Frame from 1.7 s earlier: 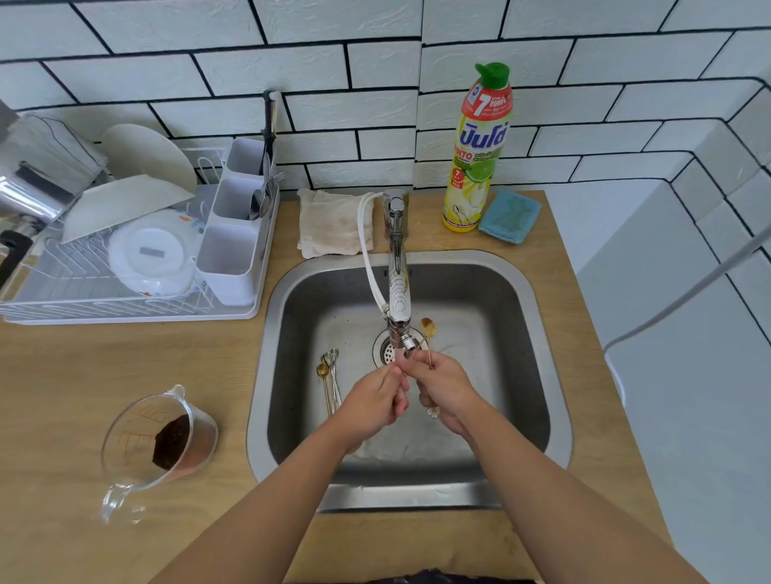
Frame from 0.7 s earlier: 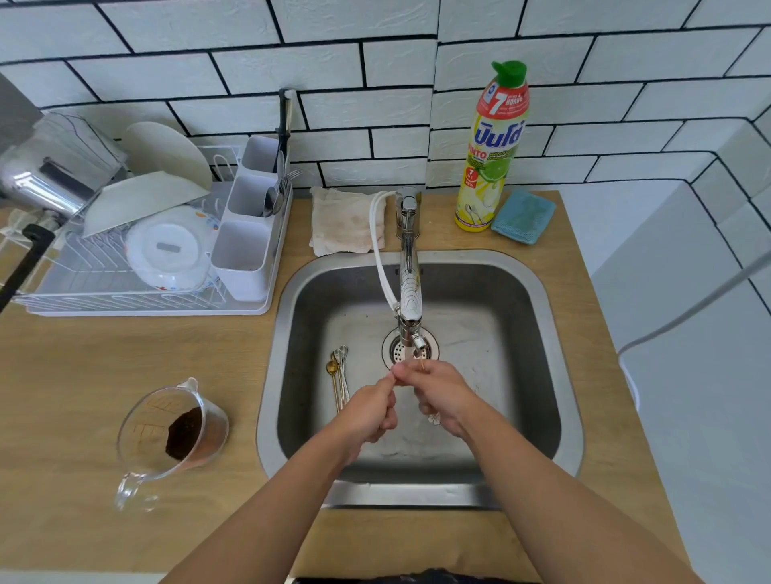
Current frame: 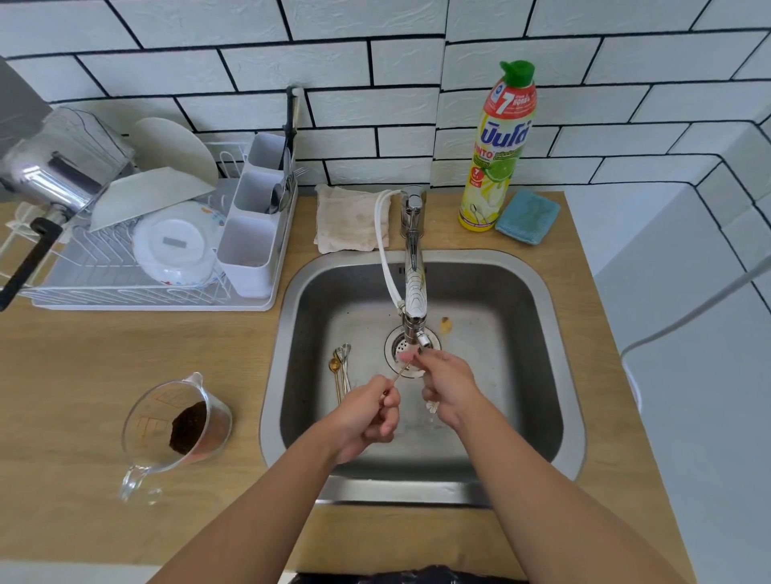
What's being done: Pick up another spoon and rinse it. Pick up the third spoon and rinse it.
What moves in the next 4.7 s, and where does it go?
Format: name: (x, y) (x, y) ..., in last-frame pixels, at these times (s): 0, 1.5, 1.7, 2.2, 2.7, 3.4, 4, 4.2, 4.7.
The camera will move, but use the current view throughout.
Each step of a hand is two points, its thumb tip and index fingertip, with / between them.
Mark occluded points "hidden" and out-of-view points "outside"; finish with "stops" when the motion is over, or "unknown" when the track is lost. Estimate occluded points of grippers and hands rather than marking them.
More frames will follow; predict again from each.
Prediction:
gold spoon with flower handle: (440, 364) (429, 372) (433, 366) (433, 359) (456, 360) (448, 364) (430, 367) (443, 357) (422, 375)
gold spoon with flower handle: (394, 379) (390, 383) (394, 389) (430, 364) (459, 359) hidden hidden hidden hidden
gold spoon with flower handle: (339, 395) (339, 395) (339, 395) (339, 395) (338, 387) (403, 387) (397, 389) (401, 390) (392, 389)
left hand: (389, 383)/(387, 404) (388, 385)/(391, 404) (396, 393)/(402, 409) (422, 371)/(410, 385) (334, 389)/(333, 380) (404, 379)/(407, 388) (399, 386)/(410, 400) (403, 390)/(412, 404) (390, 388)/(392, 403)
right hand: (409, 351)/(404, 357) (413, 349)/(399, 355) (407, 350)/(411, 363) (422, 345)/(398, 363) (449, 337)/(430, 345) (414, 359)/(422, 352) (394, 366)/(403, 364) (424, 344)/(419, 356) (394, 369)/(399, 372)

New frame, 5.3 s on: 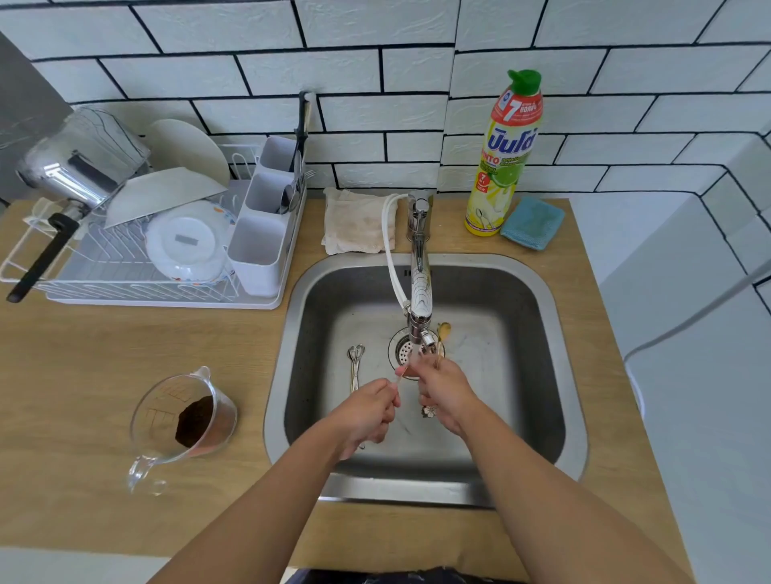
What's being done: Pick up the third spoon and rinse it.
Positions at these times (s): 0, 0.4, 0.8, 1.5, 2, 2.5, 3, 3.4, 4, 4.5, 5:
gold spoon with flower handle: (436, 367) (436, 363) (444, 360) (463, 352) (467, 354) (472, 351) (468, 358) (470, 356) (459, 356) (430, 375) (439, 367)
gold spoon with flower handle: (396, 384) (397, 381) (391, 388) (434, 345) (442, 351) (439, 347) (439, 351) (438, 347) (428, 355) (398, 378) (401, 375)
left hand: (391, 384)/(397, 402) (393, 380)/(397, 397) (394, 387)/(394, 402) (426, 345)/(427, 368) (424, 360)/(430, 365) (432, 360)/(435, 368) (420, 354)/(427, 373) (422, 357)/(419, 369) (415, 365)/(425, 381) (396, 373)/(400, 388) (393, 372)/(402, 388)
right hand: (410, 356)/(408, 367) (407, 353)/(407, 361) (418, 348)/(408, 359) (445, 335)/(437, 343) (448, 337)/(441, 345) (447, 332)/(444, 340) (442, 337)/(441, 349) (444, 333)/(445, 347) (427, 341)/(430, 347) (396, 365)/(400, 370) (409, 355)/(409, 365)

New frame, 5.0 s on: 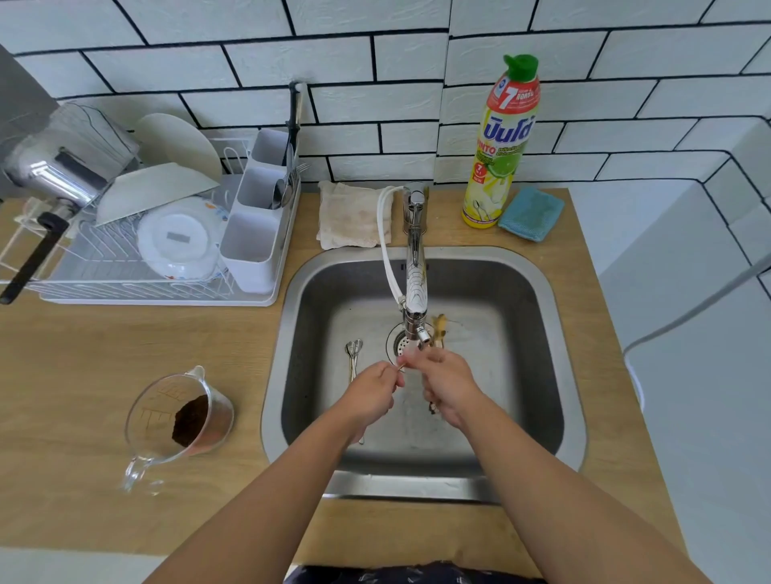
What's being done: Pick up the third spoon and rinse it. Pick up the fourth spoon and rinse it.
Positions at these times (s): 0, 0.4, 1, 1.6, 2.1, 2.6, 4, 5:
gold spoon with flower handle: (436, 362) (433, 363) (435, 365) (445, 360) (461, 345) (461, 360) (427, 368) (434, 358)
gold spoon with flower handle: (398, 372) (388, 375) (390, 380) (396, 378) (460, 347) hidden hidden hidden
gold spoon with flower handle: (351, 376) (351, 376) (351, 376) (351, 376) (351, 376) (342, 376) (393, 386) (391, 382)
left hand: (390, 369)/(399, 384) (396, 369)/(391, 379) (391, 383)/(375, 403) (389, 383)/(398, 395) (369, 383)/(355, 384) (348, 392)/(336, 395) (398, 395)/(396, 398) (391, 386)/(396, 403)
right hand: (406, 351)/(406, 360) (402, 351)/(407, 360) (400, 356)/(411, 349) (432, 336)/(418, 342) (454, 331)/(445, 341) (453, 346)/(437, 347) (391, 360)/(405, 358) (406, 346)/(404, 353)

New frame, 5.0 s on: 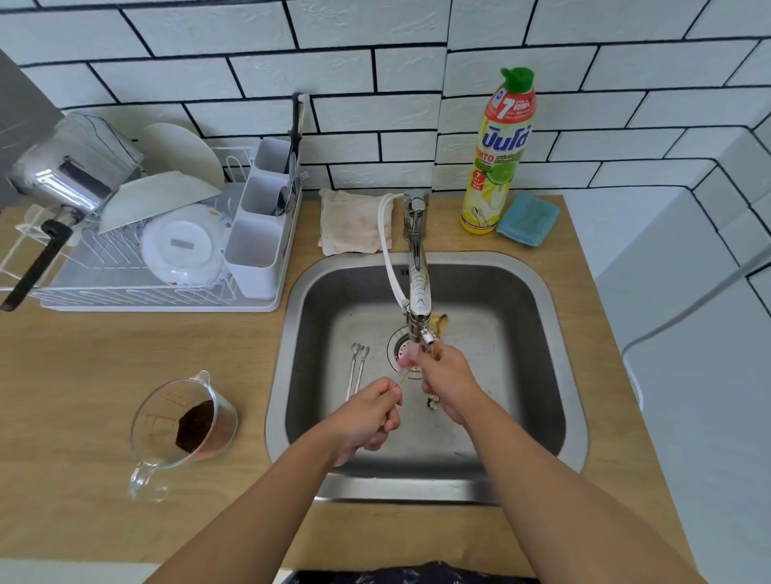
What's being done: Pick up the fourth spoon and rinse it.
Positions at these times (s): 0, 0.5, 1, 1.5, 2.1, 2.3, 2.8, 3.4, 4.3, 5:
gold spoon with flower handle: (436, 361) (436, 365) (472, 348) (467, 351) (455, 355) (449, 361) (431, 372) (436, 369) (431, 375) (465, 371)
gold spoon with flower handle: (396, 384) (393, 387) (449, 337) (434, 345) (427, 350) (409, 368) (398, 375) (398, 378) (412, 380) (463, 368)
left hand: (395, 389)/(399, 406) (392, 394)/(395, 406) (424, 346)/(430, 356) (429, 344)/(418, 375) (416, 349)/(427, 367) (396, 374)/(403, 383) (392, 367)/(403, 385) (396, 377)/(403, 388) (410, 380)/(419, 397) (352, 388)/(349, 385)
right hand: (409, 350)/(406, 357) (412, 347)/(413, 360) (455, 327)/(452, 336) (442, 334)/(444, 343) (427, 340)/(429, 345) (420, 347)/(427, 354) (395, 365)/(404, 364) (407, 357)/(409, 358) (412, 348)/(400, 362) (459, 346)/(441, 357)

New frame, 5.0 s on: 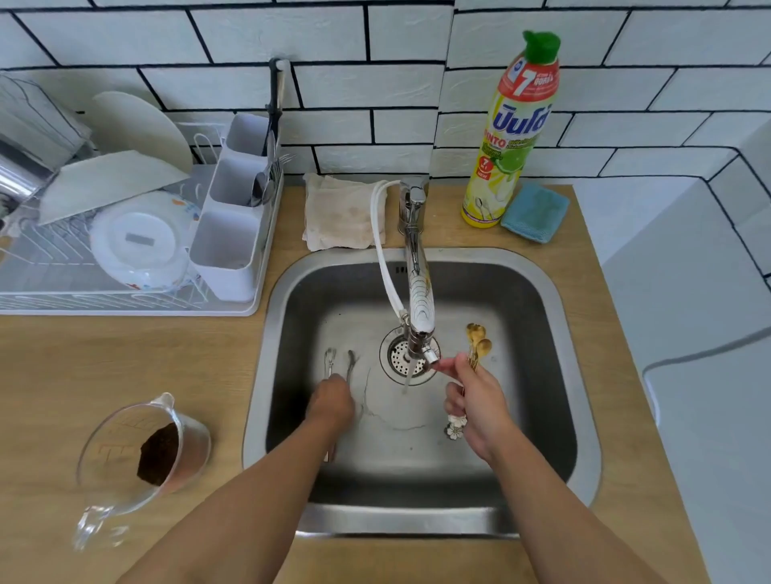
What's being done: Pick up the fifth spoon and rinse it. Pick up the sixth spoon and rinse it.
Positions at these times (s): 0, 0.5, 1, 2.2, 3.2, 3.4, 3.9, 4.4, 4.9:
gold spoon with flower handle: (466, 383) (457, 385) (433, 389) (508, 358) (452, 379) (436, 380) (438, 377) (483, 377) (497, 379)
long silver spoon: (341, 406) (396, 454) (384, 444) (468, 364) (388, 420) (380, 420) (411, 399) (472, 370) (495, 379)
long silver spoon: (329, 379) (329, 379) (329, 379) (329, 379) (329, 379) (329, 379) (329, 379) (339, 393) (403, 414)
left hand: (341, 396)/(338, 392) (411, 396)/(406, 418) (400, 395)/(392, 424) (448, 342)/(443, 376) (393, 401)/(392, 416) (379, 403)/(372, 425) (406, 396)/(413, 419) (326, 402)/(325, 391) (398, 407)/(393, 415)
right hand: (459, 354)/(440, 367) (421, 366)/(427, 364) (402, 360)/(396, 368) (503, 325)/(480, 329) (416, 358)/(422, 354) (405, 361)/(404, 357) (422, 349)/(401, 364) (472, 343)/(456, 357) (483, 342)/(470, 355)

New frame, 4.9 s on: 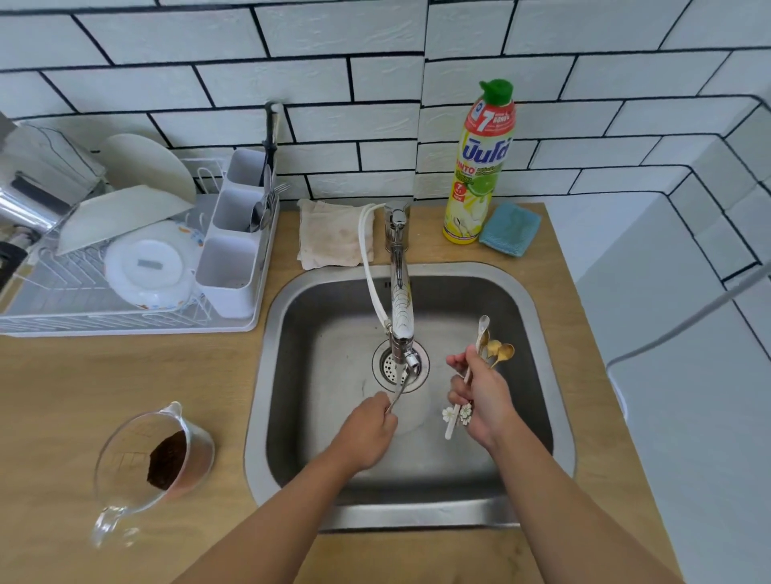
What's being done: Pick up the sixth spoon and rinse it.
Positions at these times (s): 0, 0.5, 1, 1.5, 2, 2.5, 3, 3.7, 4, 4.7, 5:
gold spoon with flower handle: (478, 382) (425, 387) (419, 398) (422, 394) (495, 367) (431, 385) (422, 399) (464, 388) (421, 385) (386, 406) (382, 410)
long silver spoon: (466, 377) (422, 393) (417, 400) (414, 394) (490, 360) (426, 386) (417, 403) (446, 388) (401, 379) (368, 404) (364, 415)
long silver spoon: (388, 412) (373, 416) (365, 416) (359, 428) (440, 351) (364, 412) (367, 415) (444, 393) (409, 389) (373, 408) (368, 414)
left hand: (389, 411)/(384, 419) (378, 411)/(380, 425) (375, 404)/(373, 417) (377, 405)/(376, 422) (427, 351)/(420, 368) (359, 396)/(343, 440) (366, 404)/(348, 442) (435, 398)/(421, 407) (420, 387)/(421, 383) (384, 408)/(392, 405) (380, 413)/(385, 427)
right hand: (464, 348)/(453, 360) (391, 370)/(395, 372) (389, 372)/(384, 383) (388, 373)/(380, 382) (477, 328)/(466, 333) (392, 367)/(399, 362) (391, 373)/(384, 383) (451, 356)/(432, 376) (401, 354)/(378, 369) (391, 371)/(390, 364) (389, 383)/(386, 370)

